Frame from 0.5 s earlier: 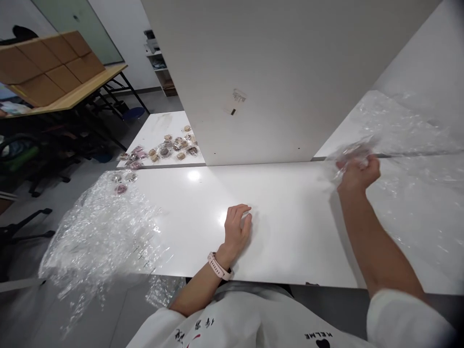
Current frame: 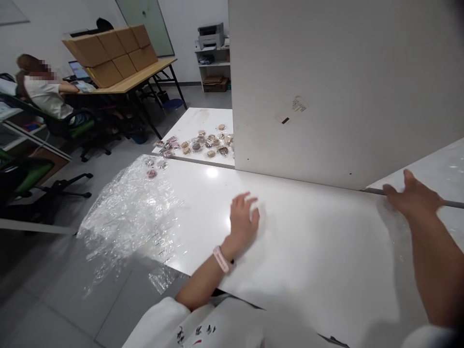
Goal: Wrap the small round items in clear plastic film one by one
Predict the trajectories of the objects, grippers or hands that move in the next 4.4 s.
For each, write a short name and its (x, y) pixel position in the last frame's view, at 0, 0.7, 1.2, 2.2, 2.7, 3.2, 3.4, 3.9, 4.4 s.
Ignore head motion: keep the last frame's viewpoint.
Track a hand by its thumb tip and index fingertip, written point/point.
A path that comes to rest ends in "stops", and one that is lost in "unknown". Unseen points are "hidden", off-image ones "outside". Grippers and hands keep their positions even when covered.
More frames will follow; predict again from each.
clear plastic film sheet: hidden (344, 250) (270, 256) (314, 257) (283, 247) (284, 249) (282, 234) (286, 230) (282, 258)
small round brown patterned item: hidden (226, 163) (227, 180) stops
small round beige item: hidden hidden hidden hidden hidden (264, 277) (259, 249) (257, 256) (255, 263)
small round grey-purple item: hidden hidden hidden hidden hidden (278, 279) (272, 251) (271, 245) (269, 263)
left hand: (253, 205)/(256, 196) (226, 169)/(226, 159) unknown
right hand: (380, 179)/(400, 179) (277, 289)/(270, 266) (287, 306)/(283, 284) (338, 287)/(342, 269) (313, 295)/(319, 270) (293, 297)/(289, 296) (279, 242)/(288, 251) (280, 248)/(278, 232) (282, 262)/(284, 254)

